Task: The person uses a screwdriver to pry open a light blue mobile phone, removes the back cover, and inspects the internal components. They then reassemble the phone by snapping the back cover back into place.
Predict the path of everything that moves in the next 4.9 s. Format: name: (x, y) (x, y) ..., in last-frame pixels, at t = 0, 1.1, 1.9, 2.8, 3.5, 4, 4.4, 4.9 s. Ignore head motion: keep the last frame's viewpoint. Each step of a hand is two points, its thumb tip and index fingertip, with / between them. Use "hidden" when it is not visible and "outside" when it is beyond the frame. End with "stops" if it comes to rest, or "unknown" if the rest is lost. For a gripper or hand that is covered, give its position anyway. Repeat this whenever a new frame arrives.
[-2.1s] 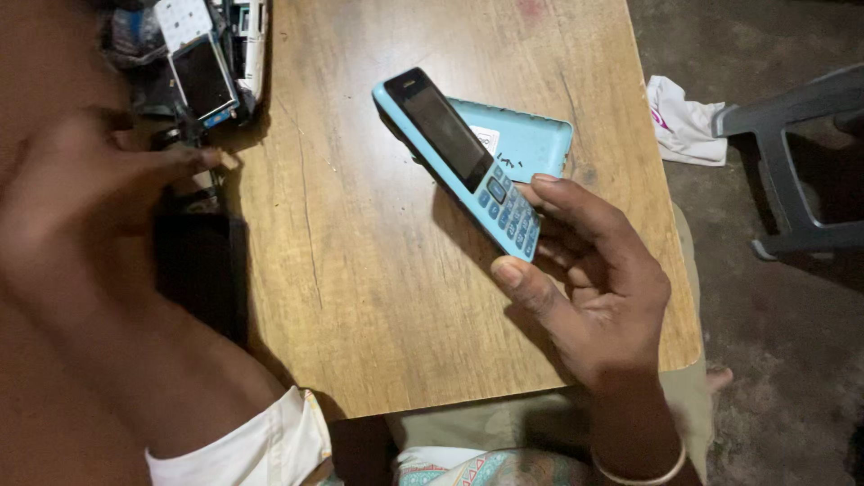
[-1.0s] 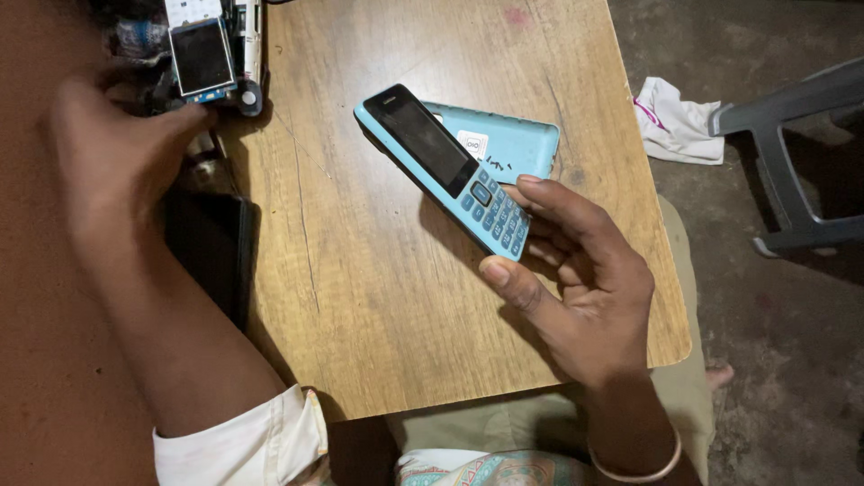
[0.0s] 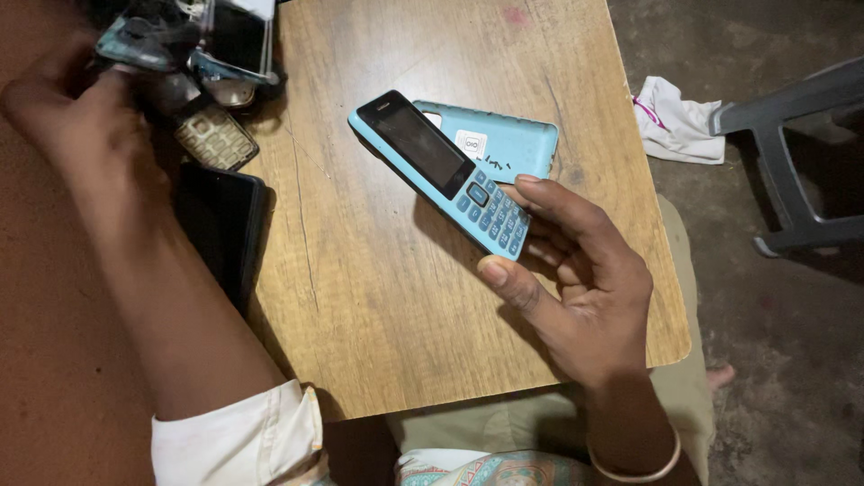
light blue keypad phone body: (440, 175) (435, 182) (438, 187) (436, 190) (429, 192) (435, 190) (494, 144) (501, 125)
stack of old phones and parts: (203, 68) (249, 68) (243, 61) (262, 27) (215, 42) (177, 38) (171, 54) (171, 54)
left hand: (116, 66)/(105, 39) (139, 1)/outside (281, 122)/(198, 39) (296, 51)/outside (239, 61)/(165, 1) (196, 39)/outside (380, 86)/outside (504, 221)/(446, 23)
right hand: (491, 266)/(527, 187) (486, 270)/(522, 187) (490, 270)/(524, 191) (486, 273)/(523, 189) (483, 271)/(519, 190) (487, 267)/(521, 185) (531, 242)/(574, 186) (527, 240)/(558, 182)

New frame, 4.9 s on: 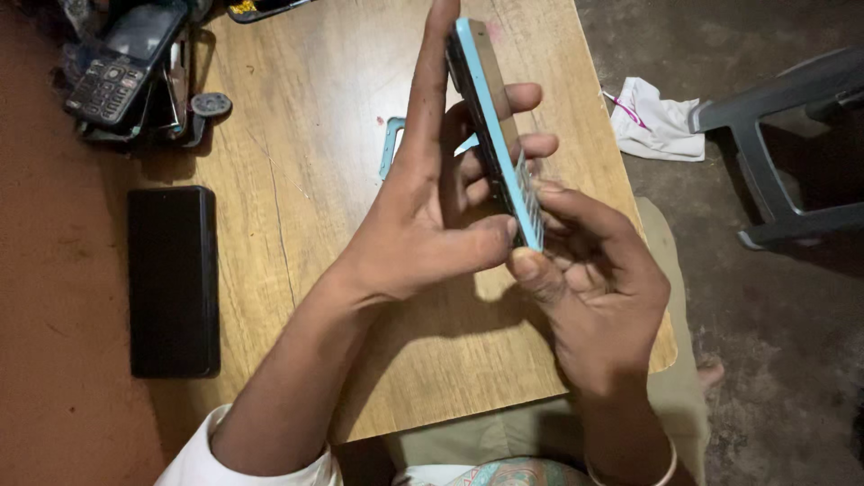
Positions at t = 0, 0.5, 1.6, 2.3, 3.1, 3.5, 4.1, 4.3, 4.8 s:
light blue keypad phone body: (491, 138) (444, 184) (456, 171) (441, 176) (477, 286) (476, 272) (444, 215) (438, 204) (457, 190)
gold screwdriver: (516, 230) (516, 230) (516, 230) (516, 230) (516, 230) (527, 188) (547, 207) (547, 217) (534, 213)
left hand: (498, 238)/(430, 34) (434, 231)/(396, 69) (491, 244)/(412, 46) (503, 247)/(352, 66) (504, 296)/(488, 215) (503, 270)/(484, 204) (453, 247)/(501, 158) (444, 243)/(493, 140) (463, 207)/(487, 130)
right hand: (522, 254)/(552, 192) (466, 304)/(479, 218) (493, 287)/(495, 208) (524, 265)/(493, 216) (641, 298)/(632, 293) (542, 258)/(555, 210) (573, 244)/(577, 221) (568, 250)/(580, 224) (549, 233)/(553, 223)

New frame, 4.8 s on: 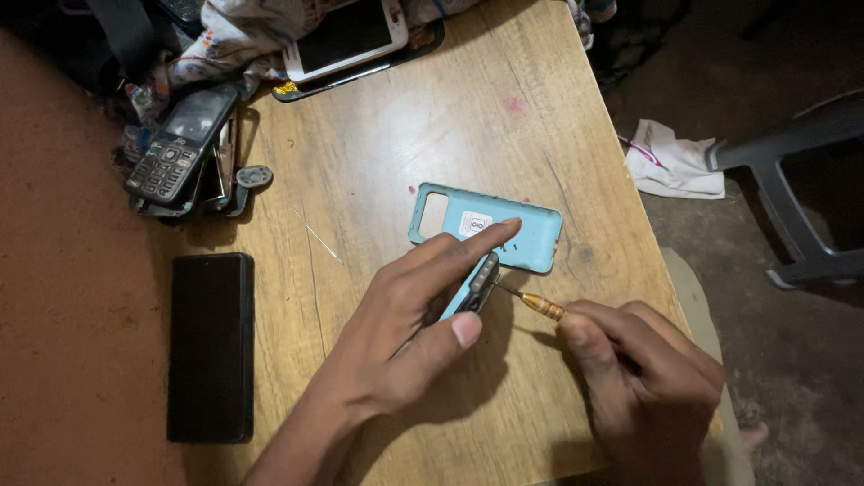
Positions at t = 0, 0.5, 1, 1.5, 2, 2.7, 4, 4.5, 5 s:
light blue keypad phone body: (475, 289) (487, 278) (469, 298) (469, 286) (470, 261) (471, 261) (384, 226) (429, 222) (442, 225)
gold screwdriver: (551, 311) (551, 307) (574, 308) (570, 305) (581, 296) (560, 288) (541, 294) (526, 301) (509, 308)
left hand: (482, 318)/(502, 221) (473, 291)/(503, 217) (475, 282)/(498, 211) (478, 292)/(484, 205) (470, 275)/(486, 224) (472, 275)/(486, 219) (369, 197)/(391, 156) (369, 189)/(401, 160) (379, 194)/(412, 163)
right hand: (568, 313)/(571, 302) (571, 312)/(572, 306) (564, 314)/(597, 301) (558, 314)/(576, 296) (565, 302)/(589, 281) (556, 304)/(561, 275) (545, 307)/(539, 277) (505, 334)/(505, 296) (508, 328)/(524, 290)

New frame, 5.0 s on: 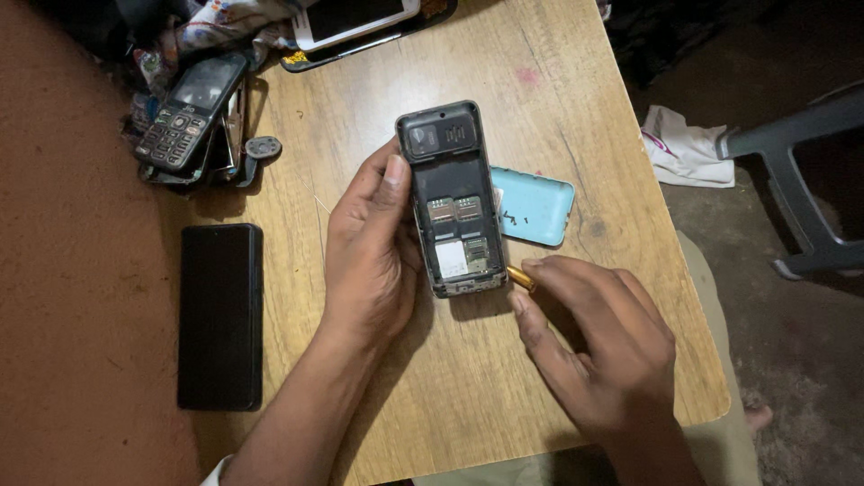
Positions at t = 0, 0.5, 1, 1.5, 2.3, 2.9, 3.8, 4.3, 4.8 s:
light blue keypad phone body: (452, 200) (496, 215) (523, 209) (503, 224) (504, 248) (522, 240) (547, 233) (535, 234) (545, 232)
light blue phone front housing: hidden hidden hidden hidden hidden (489, 262) (424, 221) (400, 207) (388, 235)
gold screwdriver: (521, 279) (507, 268) (494, 256) (480, 245) stops
left hand: (390, 166)/(423, 137) (455, 196)/(461, 137) (488, 315)/(491, 139) (493, 310)/(471, 129) (482, 272)/(473, 142) (484, 267)/(464, 146) (395, 196)/(371, 131) (410, 180)/(384, 139) (533, 268)/(480, 174)
right hand: (517, 305)/(535, 267) (512, 319)/(515, 281) (527, 315)/(537, 276) (499, 339)/(517, 281) (511, 339)/(521, 272) (545, 321)/(558, 266) (605, 295)/(597, 249) (597, 292)/(593, 251) (604, 295)/(596, 251)

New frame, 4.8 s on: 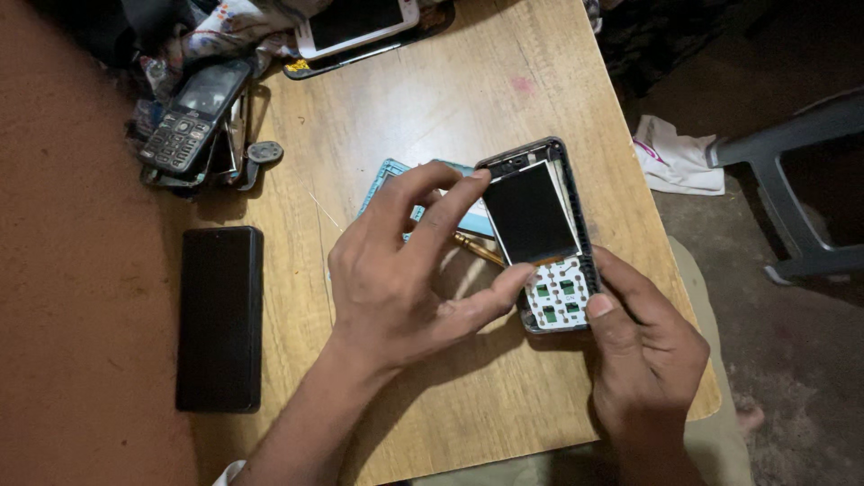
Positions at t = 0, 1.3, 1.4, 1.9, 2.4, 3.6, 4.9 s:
light blue keypad phone body: (540, 236) (556, 241) (558, 244) (550, 260) (535, 258) (509, 264) (504, 273)
left hand: (528, 271)/(476, 179) (551, 376)/(565, 284) (550, 376)/(567, 273) (537, 281)/(536, 244) (524, 283)/(525, 254) (522, 263)/(511, 259) (501, 280)/(490, 267)
right hand: (598, 297)/(590, 255) (599, 286)/(592, 245) (602, 286)/(594, 244) (593, 292)/(583, 254) (581, 296)/(568, 265) (546, 308)/(550, 256) (544, 317)/(539, 264)

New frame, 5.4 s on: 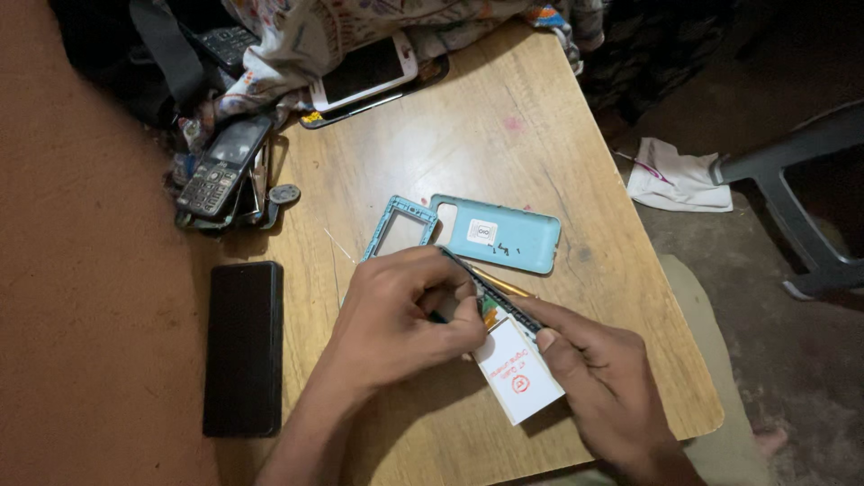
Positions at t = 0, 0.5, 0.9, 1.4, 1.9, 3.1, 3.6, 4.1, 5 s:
light blue keypad phone body: (497, 317) (498, 324) (500, 328) (497, 329) (498, 331) (513, 285) (511, 284) (508, 290) (502, 299)
left hand: (471, 309)/(465, 294) (462, 315)/(458, 302) (450, 317)/(445, 315) (453, 316)/(450, 316) (478, 356)/(485, 265) (517, 359)/(500, 264) (454, 276)/(460, 245) (451, 261)/(462, 228) (446, 247)/(444, 236)
right hand: (544, 333)/(517, 304) (560, 329)/(526, 311) (559, 327)/(521, 312) (562, 322)/(523, 310) (569, 327)/(528, 312) (585, 313)/(558, 282) (580, 316)/(551, 278) (579, 316)/(547, 278) (557, 328)/(542, 274)

